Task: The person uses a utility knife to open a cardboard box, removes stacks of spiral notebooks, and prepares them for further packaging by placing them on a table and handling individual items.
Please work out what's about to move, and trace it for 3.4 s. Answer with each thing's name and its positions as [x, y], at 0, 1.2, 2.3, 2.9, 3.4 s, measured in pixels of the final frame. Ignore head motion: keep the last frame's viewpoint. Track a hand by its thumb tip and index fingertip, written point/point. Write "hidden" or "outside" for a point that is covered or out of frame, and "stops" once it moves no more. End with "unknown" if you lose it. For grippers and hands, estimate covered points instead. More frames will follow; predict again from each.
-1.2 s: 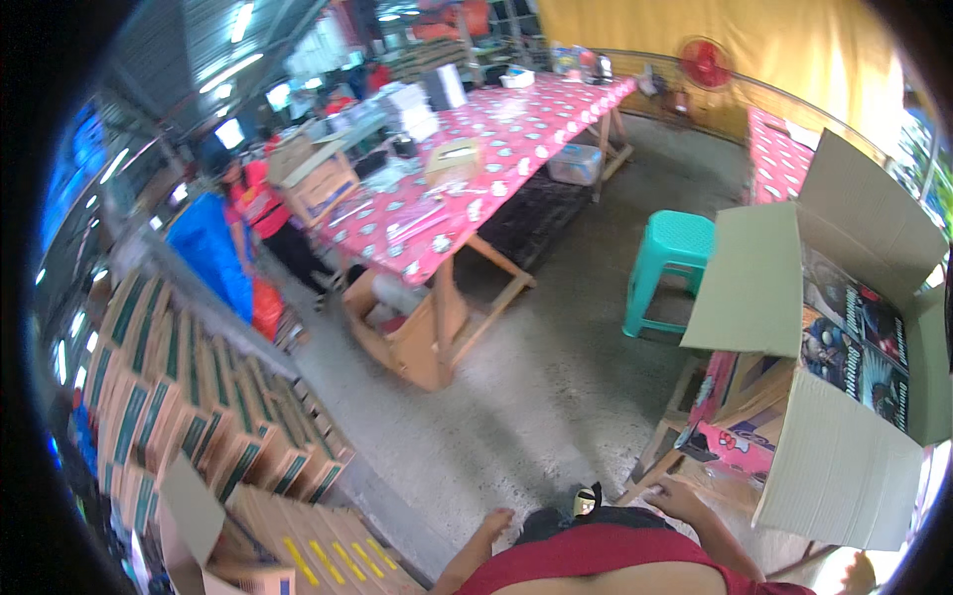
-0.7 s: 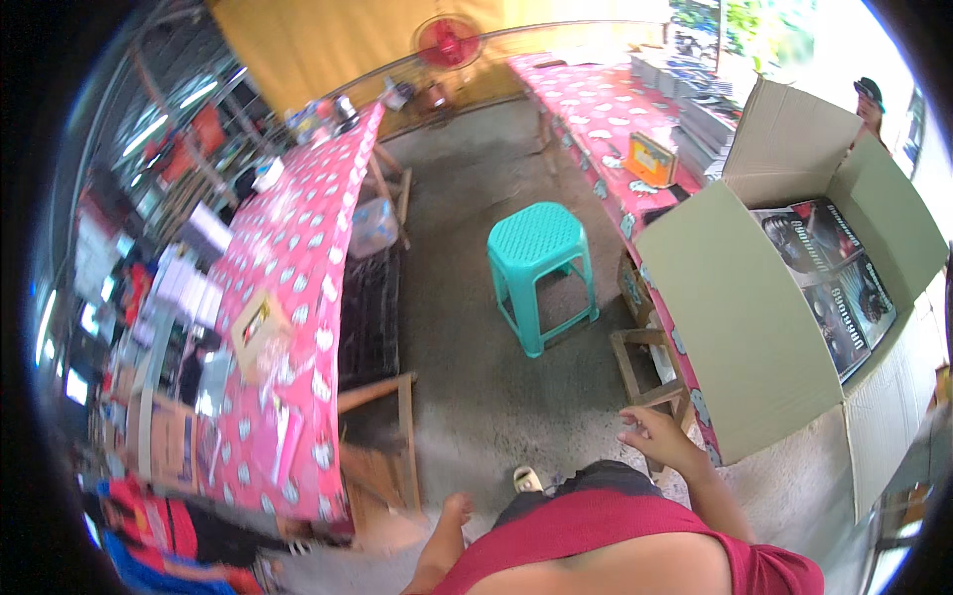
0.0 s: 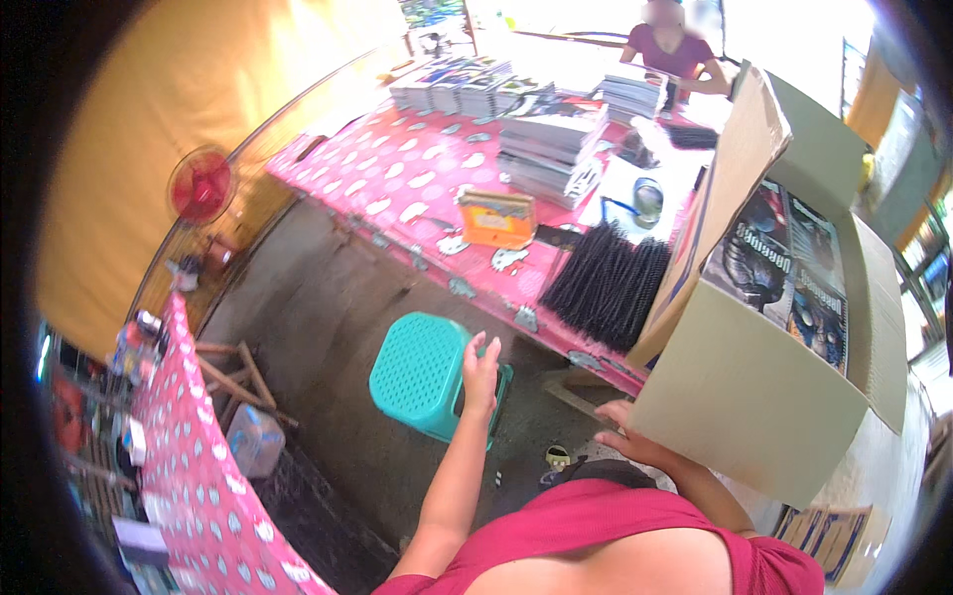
bundle of black spiral binding coils: [608, 286] [587, 270] [594, 273] [588, 268] [558, 248]
left hand: [497, 341]/[489, 334] [568, 262]/[565, 262] [592, 252]/[599, 270] [588, 254]/[597, 262] [556, 230]/[580, 226]
right hand: [600, 440]/[602, 410] [597, 263]/[649, 279] [613, 267]/[617, 276] [603, 264]/[612, 266] [580, 257]/[599, 218]

